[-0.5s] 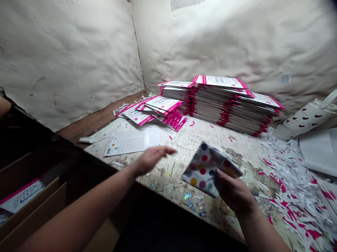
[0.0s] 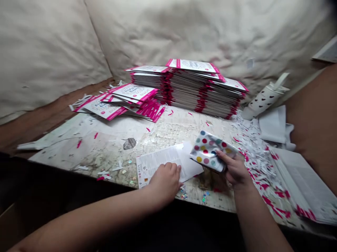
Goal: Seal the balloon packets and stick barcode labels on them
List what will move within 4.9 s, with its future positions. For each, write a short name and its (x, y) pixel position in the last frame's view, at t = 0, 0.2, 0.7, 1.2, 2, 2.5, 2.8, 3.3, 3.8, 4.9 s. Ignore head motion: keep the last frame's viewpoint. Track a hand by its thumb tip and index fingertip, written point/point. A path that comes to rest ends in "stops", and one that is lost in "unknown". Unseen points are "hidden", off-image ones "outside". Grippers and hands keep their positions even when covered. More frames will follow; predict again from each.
polka-dot foil balloon: (212, 151) (212, 155) (210, 162) (203, 158) hidden hidden hidden hidden hidden hidden
white and pink balloon packet: (167, 164) (169, 172) (172, 174) (171, 172) (177, 169) (227, 156) (220, 168) (215, 193) (225, 207) (209, 180)
left hand: (181, 181)/(178, 169) (187, 161)/(188, 159) (191, 167)/(191, 165) (190, 165)/(190, 164) (190, 158)/(189, 158) (194, 157)/(195, 126) (202, 166)/(201, 144) (203, 172)/(196, 179) (211, 182)/(204, 189) (181, 199)/(192, 196)
right hand: (217, 152)/(218, 148) (216, 153)/(217, 151) (211, 160)/(215, 160) (203, 146)/(207, 151) (203, 162)/(205, 152) (226, 164)/(227, 152) (231, 166)/(232, 156) (210, 170)/(204, 166) (216, 178)/(209, 175) (216, 215)/(207, 203)

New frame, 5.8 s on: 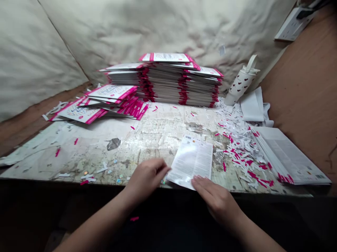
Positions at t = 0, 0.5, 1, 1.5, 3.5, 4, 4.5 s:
white and pink balloon packet: (192, 163) (184, 154) (185, 148) (189, 152) hidden hidden hidden
strip of barcode labels: (253, 106) (253, 106) (253, 106) (253, 106) (252, 102) (268, 86) (301, 27)
left hand: (172, 169)/(170, 174) (177, 166)/(177, 164) (178, 168)/(179, 179) (177, 171)/(178, 183) unknown
right hand: (206, 191)/(191, 180) (188, 186)/(177, 177) (182, 174)/(182, 174) (181, 176)/(181, 182) (260, 106)/(262, 107) (283, 81)/(283, 79) outside

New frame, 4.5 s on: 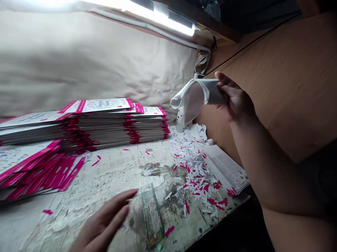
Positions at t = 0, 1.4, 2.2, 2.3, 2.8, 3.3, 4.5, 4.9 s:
strip of barcode labels: (196, 97) (147, 201) (132, 199) (134, 196) (152, 171) (148, 183) (135, 162) (163, 149)
left hand: (136, 211)/(147, 196) (108, 173)/(110, 163) (114, 184)/(115, 167) (120, 186)/(121, 170) (137, 197)/(147, 200) (138, 185)/(141, 180) (76, 151)/(87, 139) (133, 122)/(142, 115)
right hand: (219, 85)/(218, 74) (175, 215)/(179, 214) (112, 166)/(117, 163) (116, 150)/(123, 146) (147, 100)/(153, 101) (166, 114)/(159, 116) (136, 168)/(134, 161) (186, 189)/(181, 187)

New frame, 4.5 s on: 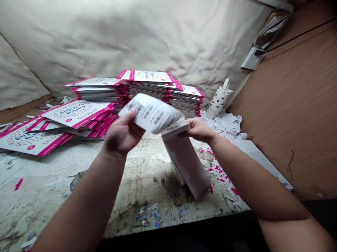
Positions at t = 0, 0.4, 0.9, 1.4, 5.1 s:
strip of barcode labels: (173, 133) (208, 128) (212, 166) (219, 165) (219, 163)
bunch of white paper strips: (229, 126) (229, 126) (229, 126) (229, 126) (270, 91)
left hand: (134, 110)/(142, 101) (192, 89)/(202, 82) (202, 135)/(201, 136) (212, 146)/(211, 157) unknown
right hand: (179, 137)/(176, 131) (225, 170)/(220, 166) (237, 203)/(232, 191) (237, 200)/(240, 203) (263, 95)/(269, 89)

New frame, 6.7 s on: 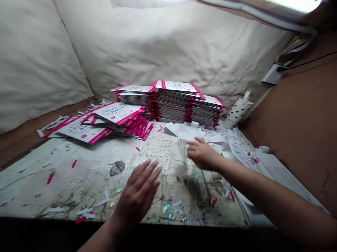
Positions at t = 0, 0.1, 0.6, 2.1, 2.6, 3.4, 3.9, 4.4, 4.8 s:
single white paper strip: (184, 147) (175, 161) (160, 182) hidden (173, 162) stops
small stack of birthday balloon packets: (118, 113) (118, 113) (118, 113) (138, 186) (190, 180) (184, 174) (185, 177) (205, 164) (209, 164)
white and pink balloon packet: hidden hidden hidden (112, 113) (112, 113) (112, 113) (112, 113) (114, 114) (130, 123)
left hand: (157, 184)/(163, 172) (173, 182)/(176, 174) (146, 190)/(152, 180) (120, 157)/(137, 156) (180, 196)/(161, 155) (169, 162)/(171, 168) (165, 199)/(162, 159) (120, 129)/(119, 113) (128, 137)/(134, 132)
right hand: (193, 158)/(191, 161) (183, 177)/(182, 182) (191, 191)/(180, 178) (150, 161)/(133, 159) (193, 190)/(204, 162) (193, 184)/(202, 157) (188, 187)/(194, 164) (205, 171)/(203, 164) (214, 166)/(212, 158)

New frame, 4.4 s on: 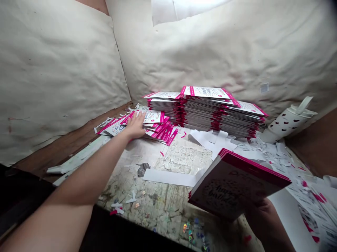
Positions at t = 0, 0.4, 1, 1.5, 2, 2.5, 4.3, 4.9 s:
single white paper strip: (176, 178) (176, 178) (176, 178) (176, 178) (176, 178) (176, 178) (197, 181) (187, 176)
small stack of birthday balloon packets: (237, 185) (242, 186) (232, 202) (208, 175) (201, 166) (228, 196) hidden (247, 181)
white and pink balloon packet: (146, 117) (158, 126) (181, 175) (173, 173) (178, 153) hidden hidden hidden
left hand: (149, 132)/(150, 117) (156, 142)/(161, 137) (182, 170)/(177, 155) (179, 165)/(177, 161) (191, 174)/(189, 161) (219, 212)/(207, 181) (209, 177)/(201, 180) (192, 175)/(182, 177)
right hand: (238, 197)/(236, 186) (251, 193)/(248, 181) (249, 202)/(239, 193) (216, 178)/(215, 171) (212, 174)/(218, 159) (224, 210)/(227, 190) unknown

